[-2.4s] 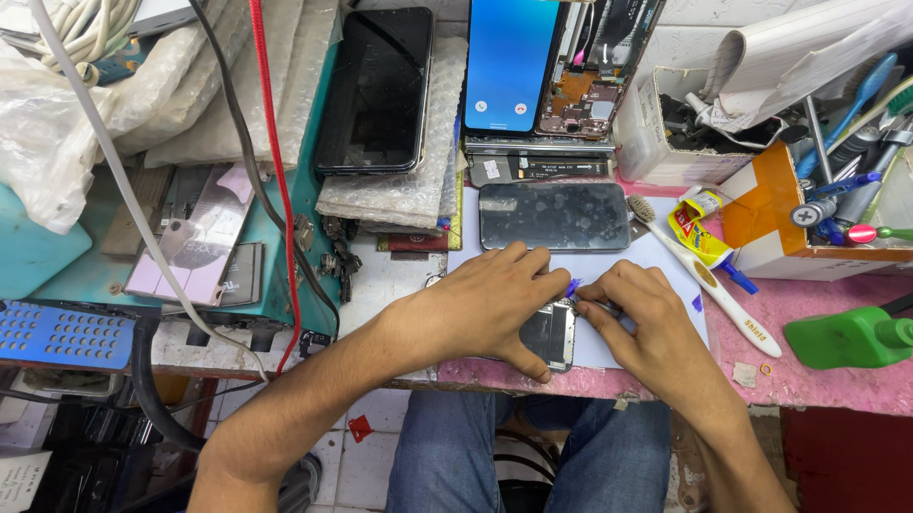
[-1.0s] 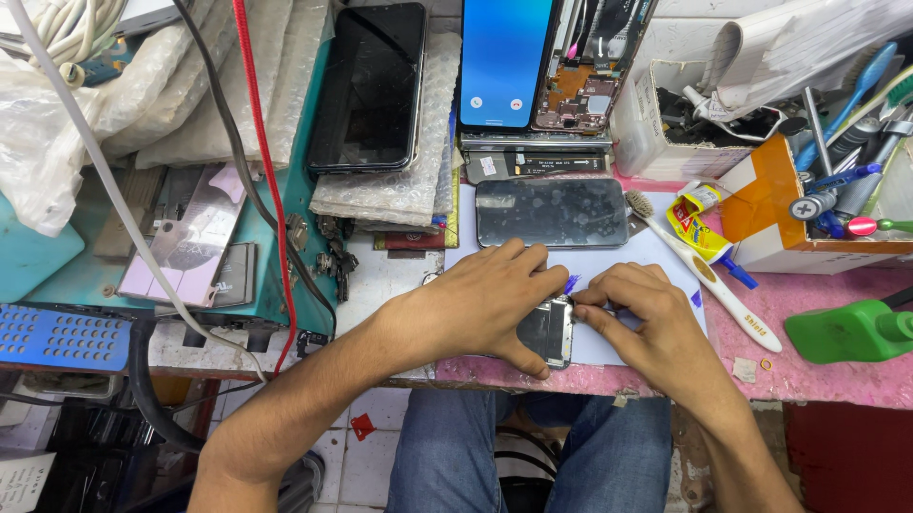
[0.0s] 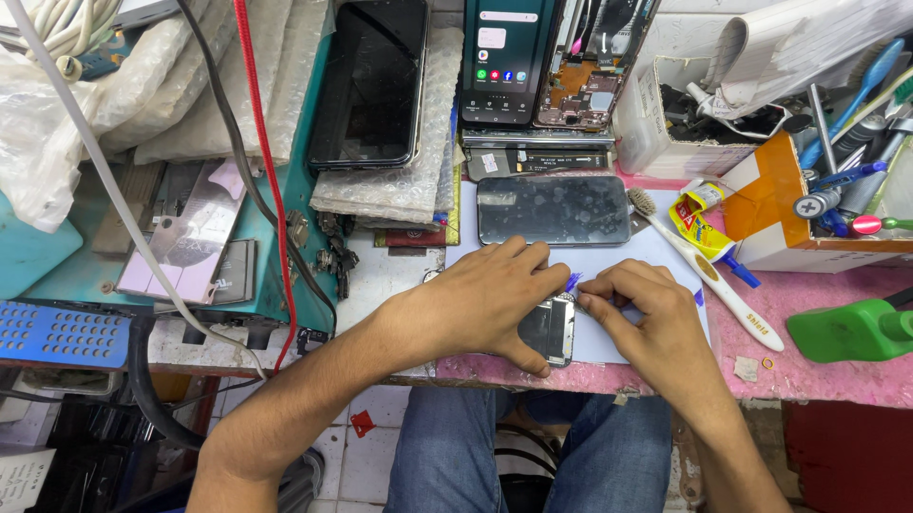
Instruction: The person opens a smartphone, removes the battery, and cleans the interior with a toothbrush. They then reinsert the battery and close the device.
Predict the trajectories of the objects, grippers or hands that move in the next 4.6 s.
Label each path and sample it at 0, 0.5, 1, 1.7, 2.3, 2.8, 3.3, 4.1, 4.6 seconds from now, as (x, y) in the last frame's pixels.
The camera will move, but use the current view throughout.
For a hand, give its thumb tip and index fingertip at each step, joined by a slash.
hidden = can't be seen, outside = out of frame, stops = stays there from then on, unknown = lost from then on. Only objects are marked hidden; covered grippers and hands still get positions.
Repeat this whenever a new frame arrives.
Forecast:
small metal razor blade: (593, 299) (594, 304) (592, 308) (617, 305) (618, 299) (618, 299) (616, 297) (617, 299) (620, 312)
right hand: (587, 305)/(589, 295) (581, 315)/(583, 305) (582, 319)/(585, 308) (592, 316)/(587, 294) (770, 330)/(719, 325) (800, 352)/(693, 349) (621, 306)/(629, 284) (625, 319)/(638, 295) (611, 322)/(619, 308)

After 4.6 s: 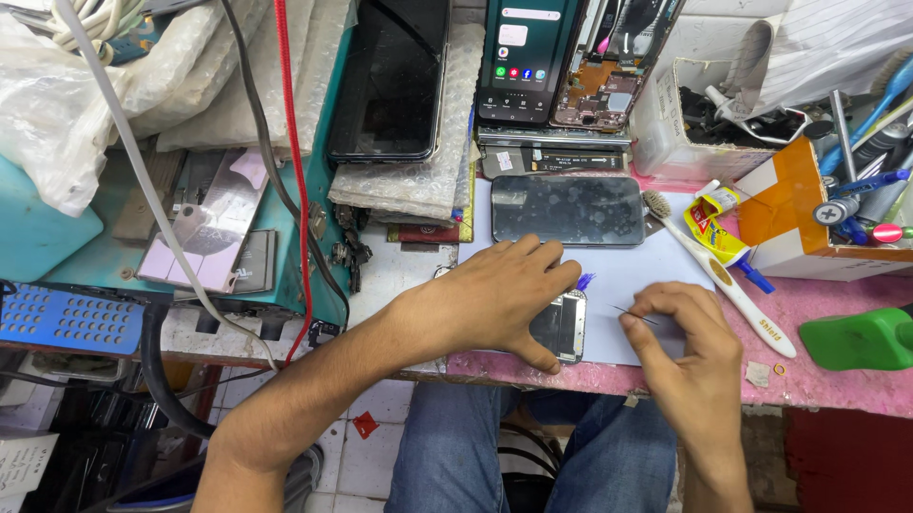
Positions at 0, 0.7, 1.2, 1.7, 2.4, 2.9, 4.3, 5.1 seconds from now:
phone display panel with black and silver back: (551, 325) (549, 320) (549, 319) (548, 321) (539, 323) (539, 314) (526, 346) (542, 344)
small metal razor blade: (632, 313) (601, 338) (600, 350) (600, 337) (630, 328) (628, 325) (642, 299) (597, 305)
left hand: (547, 378)/(565, 280) (548, 380)/(559, 277) (549, 379)/(561, 275) (548, 378)/(560, 279) (578, 326)/(582, 268) (562, 346)/(560, 270) (541, 276)/(555, 266) (545, 271)/(555, 264)
right hand: (622, 323)/(631, 309) (602, 347)/(602, 334) (601, 353)/(598, 343) (602, 345)/(598, 334) (639, 332)/(640, 315) (637, 330)/(639, 314) (647, 308)/(654, 281) (606, 309)/(603, 297)

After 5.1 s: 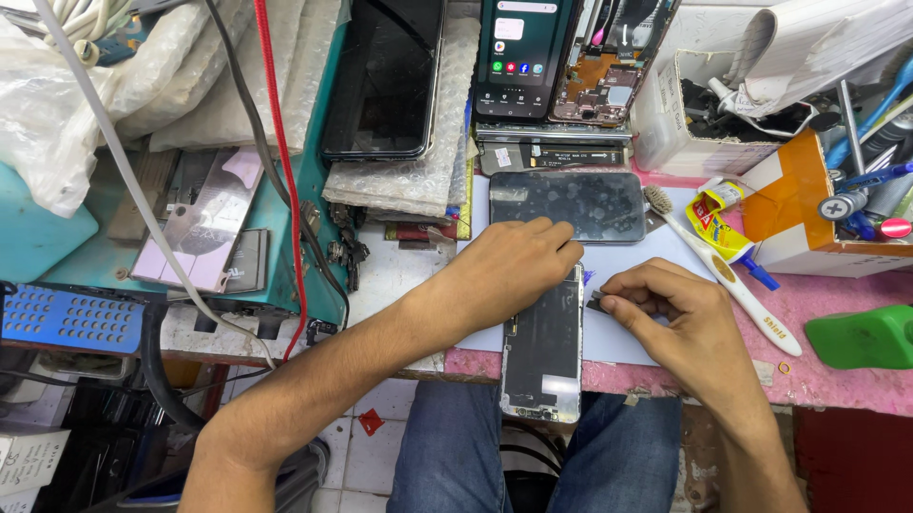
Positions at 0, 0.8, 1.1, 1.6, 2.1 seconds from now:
left hand: (546, 267)/(557, 260) (545, 269)/(556, 261) (545, 271)/(560, 260) (543, 271)/(558, 260) (568, 288)/(556, 263)

